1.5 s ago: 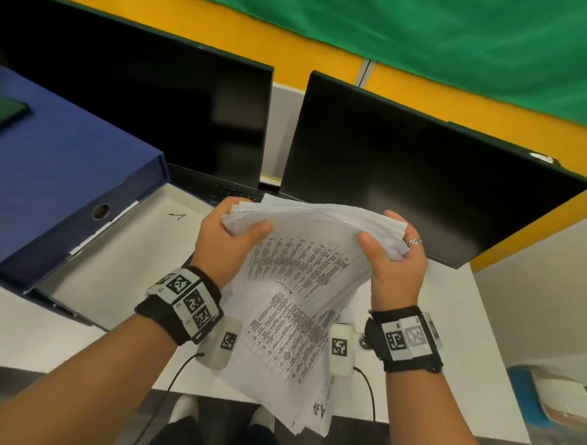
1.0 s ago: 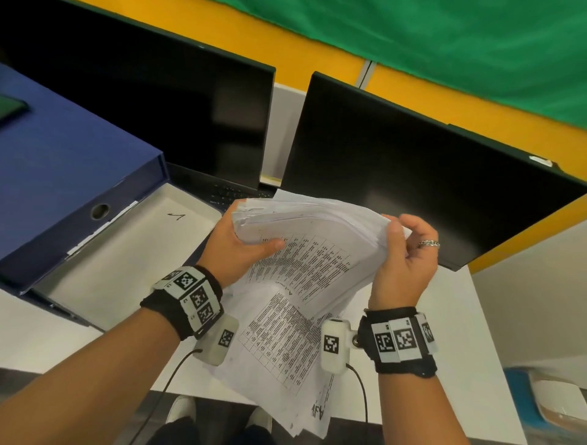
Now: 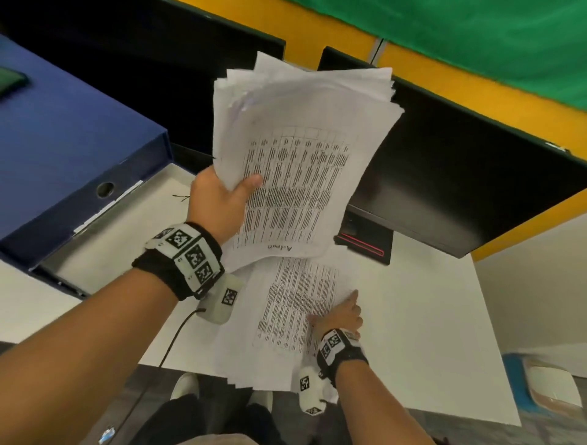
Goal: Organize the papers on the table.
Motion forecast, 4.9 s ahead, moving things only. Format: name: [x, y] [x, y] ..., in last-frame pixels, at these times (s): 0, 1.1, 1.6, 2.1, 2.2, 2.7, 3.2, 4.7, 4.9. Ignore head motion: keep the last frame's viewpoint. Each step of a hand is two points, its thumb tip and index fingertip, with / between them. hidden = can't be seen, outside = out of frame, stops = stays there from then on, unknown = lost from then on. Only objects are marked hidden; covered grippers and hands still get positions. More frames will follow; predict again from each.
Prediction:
thick stack of printed papers: [293, 170] [286, 257] [275, 297] [247, 288] [246, 292] [276, 290] [270, 291] [270, 289] [265, 353]
printed sheets headed ADMIN and HR: [286, 321] [286, 321] [286, 321] [286, 321] [286, 321] [353, 294] [339, 288] [425, 193] [368, 221]
printed sheets headed Task List: hidden [358, 287] [376, 256] [316, 264] [303, 268] [278, 287] [272, 289] [273, 280] hidden
left hand: [256, 173]/[248, 159] [261, 237]/[253, 230] [248, 274]/[235, 273] [232, 247]/[233, 259] [236, 247]/[232, 259] [238, 282]/[224, 269] [231, 282]/[219, 268] [235, 270]/[224, 264] [254, 274]/[246, 269]
right hand: [306, 316]/[357, 294] [363, 295]/[382, 285] [432, 256]/[429, 247] [355, 257]/[363, 249] [341, 270]/[347, 256] [352, 291]/[387, 282] [331, 299]/[356, 293] [406, 226]/[422, 210] [372, 248]/[383, 236]

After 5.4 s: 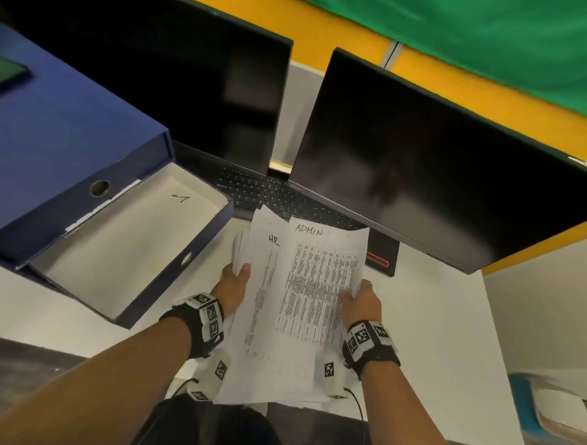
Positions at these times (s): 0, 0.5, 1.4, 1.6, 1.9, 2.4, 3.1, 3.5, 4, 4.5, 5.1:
thick stack of printed papers: [275, 307] [289, 305] [285, 304] [290, 307] [292, 305] [294, 288] [309, 244] stops
left hand: [245, 262]/[234, 265] [251, 260]/[230, 263] [236, 256]/[240, 255] [246, 259]/[234, 256] [263, 258]/[237, 246] [266, 262]/[268, 249] [272, 203]/[249, 183] [268, 165]/[261, 153] [261, 166]/[264, 165] [246, 158]/[252, 163] [249, 151]/[252, 155]
right hand: [346, 292]/[357, 288] [329, 293]/[351, 290] [335, 289]/[341, 288] [342, 279]/[342, 280] [337, 290]/[351, 277] [317, 286]/[357, 280] [354, 240]/[383, 224] [379, 218]/[387, 217] [381, 223]/[387, 214] [401, 222]/[398, 218] [397, 212]/[404, 209]

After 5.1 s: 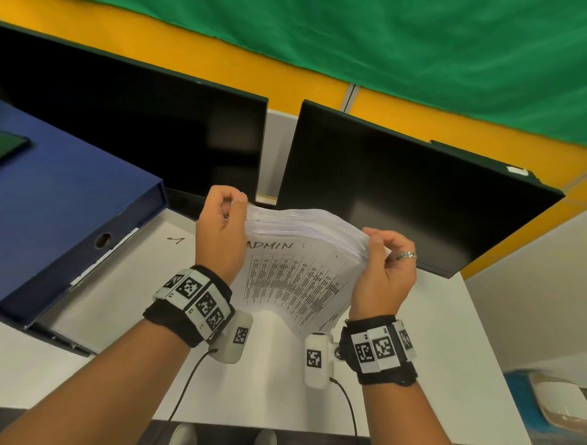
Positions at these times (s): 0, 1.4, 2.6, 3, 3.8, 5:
thick stack of printed papers: [299, 268] [306, 266] [305, 263] [304, 262] [306, 262] [310, 237]
left hand: [242, 194]/[244, 197] [270, 233]/[263, 221] [247, 195]/[253, 199] [261, 189]/[255, 179] [262, 199]/[267, 198] [275, 210]/[273, 203]
right hand: [374, 232]/[378, 229] [355, 252]/[378, 242] [356, 242]/[391, 231] [354, 247]/[384, 234] [373, 236]/[390, 230] [343, 230]/[401, 211]

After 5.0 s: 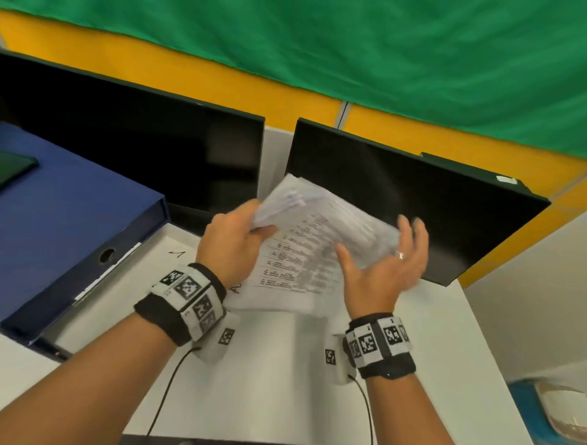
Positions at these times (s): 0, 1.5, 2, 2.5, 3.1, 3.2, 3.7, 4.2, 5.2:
thick stack of printed papers: [307, 248] [318, 262] [317, 276] [318, 276] [321, 276] [320, 277] [318, 277] stops
left hand: [274, 223]/[271, 216] [277, 251]/[273, 230] [283, 254]/[276, 231] [285, 223]/[290, 213] [288, 209]/[289, 215] [286, 212]/[287, 217] [299, 217]/[301, 219] [311, 225]/[307, 212] [289, 252]/[286, 232]
right hand: [339, 241]/[394, 221] [363, 278]/[370, 273] [366, 266]/[389, 251] [382, 257]/[383, 260] [373, 254]/[383, 247] [375, 254]/[384, 247] [387, 256]/[385, 253] [358, 252]/[376, 236] [375, 258]/[408, 246]

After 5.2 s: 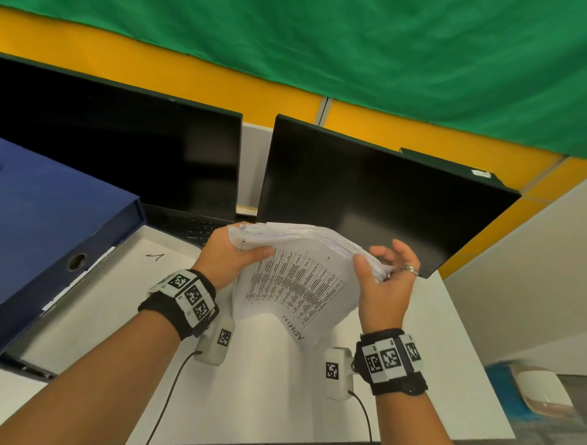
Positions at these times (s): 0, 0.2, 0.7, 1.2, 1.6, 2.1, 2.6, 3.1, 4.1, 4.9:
thick stack of printed papers: [298, 277] [297, 277] [302, 282] [302, 283] [300, 285] [300, 282] [298, 281] [313, 276] [298, 335] [299, 293]
left hand: [271, 251]/[267, 230] [267, 247]/[264, 232] [271, 235]/[263, 226] [273, 229]/[274, 227] [264, 218]/[268, 214] [273, 221]/[273, 216] [279, 242]/[268, 201] [317, 244]/[311, 232] [247, 314]/[224, 304] [248, 289]/[245, 271]
right hand: [356, 255]/[388, 241] [344, 270]/[367, 254] [362, 266]/[375, 257] [365, 260]/[380, 255] [364, 253]/[367, 245] [369, 249]/[363, 249] [345, 263]/[401, 239] [346, 241]/[357, 231] [347, 346]/[355, 342] [350, 312]/[367, 298]

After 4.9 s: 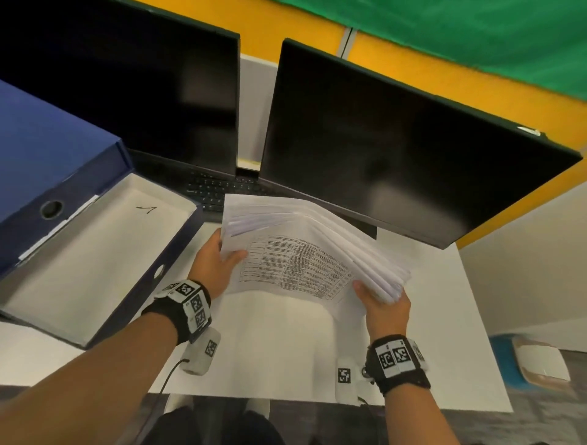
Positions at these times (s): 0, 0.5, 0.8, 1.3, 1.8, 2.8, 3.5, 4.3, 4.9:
thick stack of printed papers: [301, 257] [306, 254] [304, 252] [301, 254] [300, 257] [298, 266] [303, 262] [302, 242] [303, 241]
left hand: [246, 249]/[244, 230] [247, 226]/[235, 206] [242, 203]/[243, 197] [236, 202]/[245, 201] [244, 207]/[250, 209] [258, 235]/[270, 218] [294, 235]/[298, 226] [253, 227]/[258, 209] [253, 181]/[260, 163]
right hand: [355, 281]/[375, 267] [371, 270]/[414, 259] [390, 258]/[400, 252] [387, 261]/[388, 256] [377, 258]/[380, 252] [350, 268]/[360, 261] [356, 253]/[386, 220] [343, 246]/[363, 227] [370, 219]/[375, 209]

